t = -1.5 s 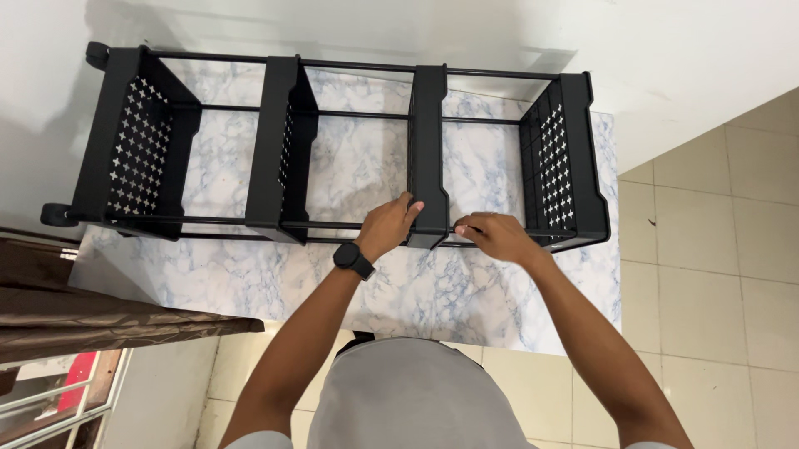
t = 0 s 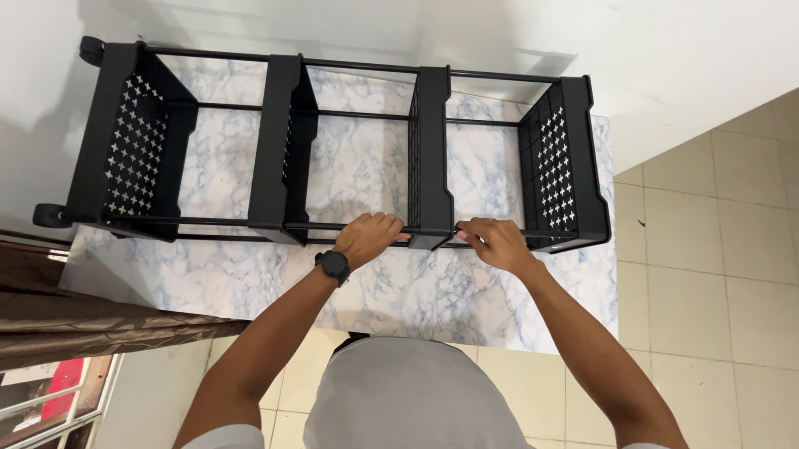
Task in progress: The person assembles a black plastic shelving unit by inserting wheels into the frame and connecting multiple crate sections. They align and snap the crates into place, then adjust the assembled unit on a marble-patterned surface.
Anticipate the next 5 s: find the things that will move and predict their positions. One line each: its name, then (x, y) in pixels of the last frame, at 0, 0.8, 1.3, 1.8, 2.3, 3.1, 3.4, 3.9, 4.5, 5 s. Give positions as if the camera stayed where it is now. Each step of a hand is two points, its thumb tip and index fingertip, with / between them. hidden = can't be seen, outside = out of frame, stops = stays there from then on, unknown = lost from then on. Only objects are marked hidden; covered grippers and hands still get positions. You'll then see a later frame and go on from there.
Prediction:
right hand: (461, 233)/(462, 228) (604, 197)/(613, 194) (604, 200)/(594, 224) (524, 217)/(528, 213) (471, 232)/(475, 231) (465, 236)/(467, 228) (464, 232)/(466, 233) (463, 226)/(468, 240) (462, 235)/(460, 227) (459, 230)/(464, 239)

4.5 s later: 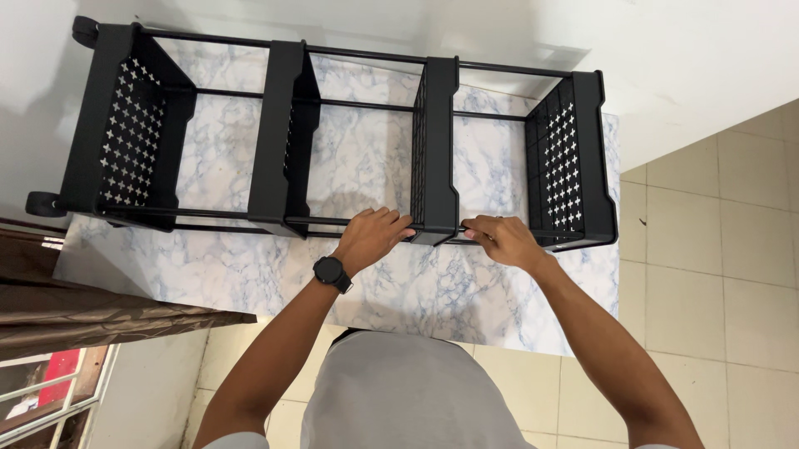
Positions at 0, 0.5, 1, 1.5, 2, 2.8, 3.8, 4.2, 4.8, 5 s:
left hand: (411, 235)/(403, 224) (412, 234)/(404, 225) (410, 233)/(402, 223) (410, 234)/(402, 224) (411, 235)/(403, 225) (318, 164)/(296, 137) (261, 166)/(231, 157) (266, 181)/(238, 178) (273, 209)/(237, 200) (278, 210)/(245, 207)
right hand: (468, 234)/(467, 226) (465, 229)/(470, 238) (466, 229)/(465, 227) (463, 226)/(464, 236) (613, 199)/(616, 193) (607, 198)/(602, 201) (596, 218)/(597, 216) (586, 233)/(591, 231) (572, 249)/(579, 249) (561, 252)/(566, 252)

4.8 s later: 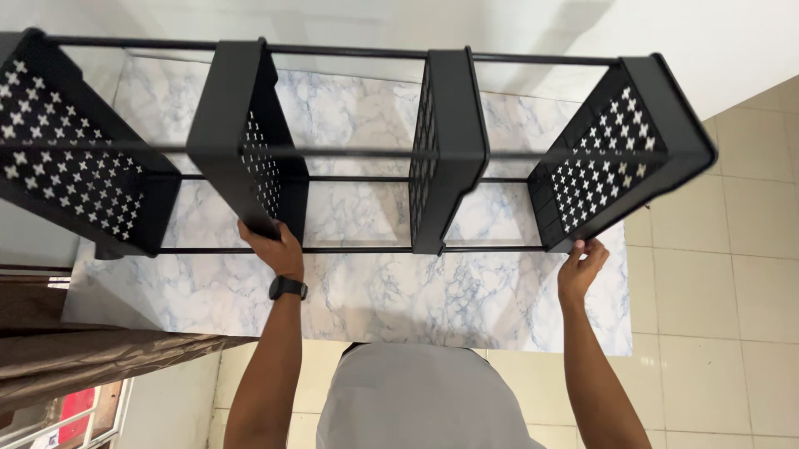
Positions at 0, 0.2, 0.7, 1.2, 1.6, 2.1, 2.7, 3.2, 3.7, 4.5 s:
black four-tier wheeled shelving unit: (350, 156) (353, 164) (355, 159) (364, 156) (389, 156) stops
left hand: (278, 222)/(241, 216) (283, 223)/(249, 223) (289, 222)/(258, 219) (369, 232)/(357, 224) (565, 242)/(579, 222) (609, 202)/(601, 188) (631, 196)/(589, 200) (618, 199)/(599, 190) (630, 195)/(590, 201) (629, 202)/(588, 199)
right hand: (580, 237)/(586, 237) (568, 241)/(574, 241) (565, 229)/(563, 226) (623, 222)/(650, 206) (719, 201)/(691, 182) (701, 203)/(668, 190) (709, 201)/(670, 192) (704, 199)/(669, 199) (714, 200)/(684, 179) (707, 205)/(672, 194)

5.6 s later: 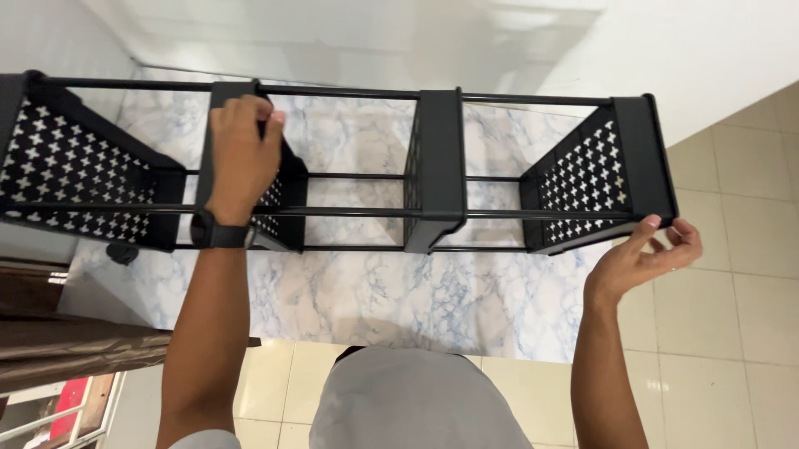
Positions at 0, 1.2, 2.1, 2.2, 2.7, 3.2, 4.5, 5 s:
black four-tier wheeled shelving unit: (346, 175) (313, 161) (281, 163) (280, 166) (295, 168) (328, 166) (345, 174) (347, 175)
left hand: (280, 115)/(271, 111) (246, 150)/(194, 104) (247, 195)/(202, 180) (250, 198)/(204, 183) (261, 211)/(221, 203) (298, 243)/(257, 237) (459, 256)/(460, 244) (502, 259)/(495, 250)
right hand: (654, 219)/(674, 223) (468, 130)/(469, 130) (448, 192)/(447, 197) (447, 197)/(447, 202) (446, 216)/(449, 220) (453, 243)/(464, 234) (564, 282)/(566, 277) (589, 230)/(578, 234)

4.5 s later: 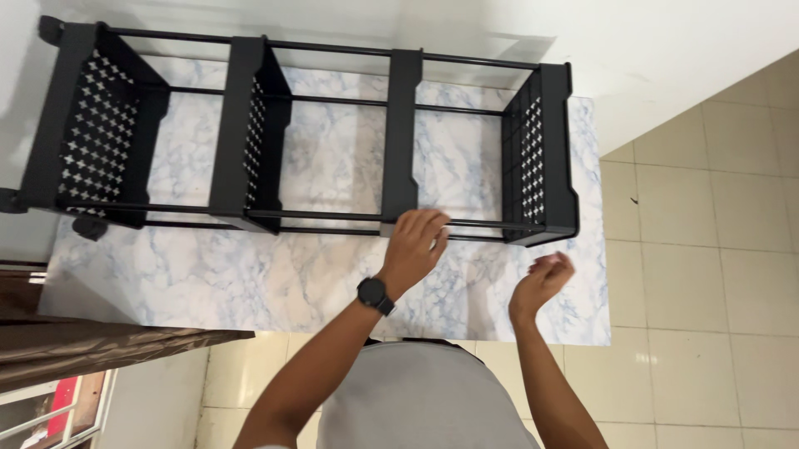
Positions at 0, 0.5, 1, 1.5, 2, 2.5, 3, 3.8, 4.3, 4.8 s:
left hand: (443, 230)/(444, 218) (488, 235)/(482, 226) (500, 229)/(480, 230) (505, 237)/(490, 230) (506, 236)/(495, 226) (513, 232)/(491, 231) stops
right hand: (551, 257)/(553, 253) (575, 205)/(565, 209) (579, 205)/(568, 208) (579, 207)/(568, 208) (581, 207)/(570, 211) (584, 209)/(571, 218) stops

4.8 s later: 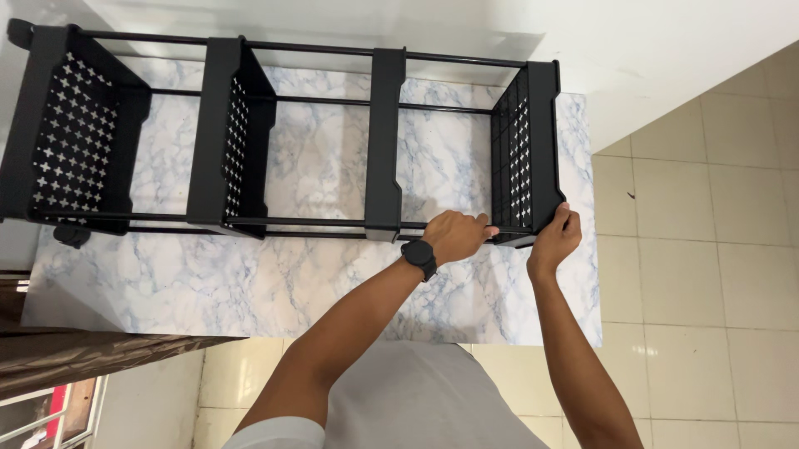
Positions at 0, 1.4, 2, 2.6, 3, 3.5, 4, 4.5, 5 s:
left hand: (495, 230)/(475, 230) (331, 187)/(322, 216) stops
right hand: (567, 205)/(553, 224) (563, 204)/(550, 212) (468, 218)/(474, 209) (445, 214)/(454, 224) (557, 187)/(562, 179) (550, 198)/(569, 183) (446, 222)/(460, 219) (447, 215)/(457, 226) (574, 192)/(568, 188)

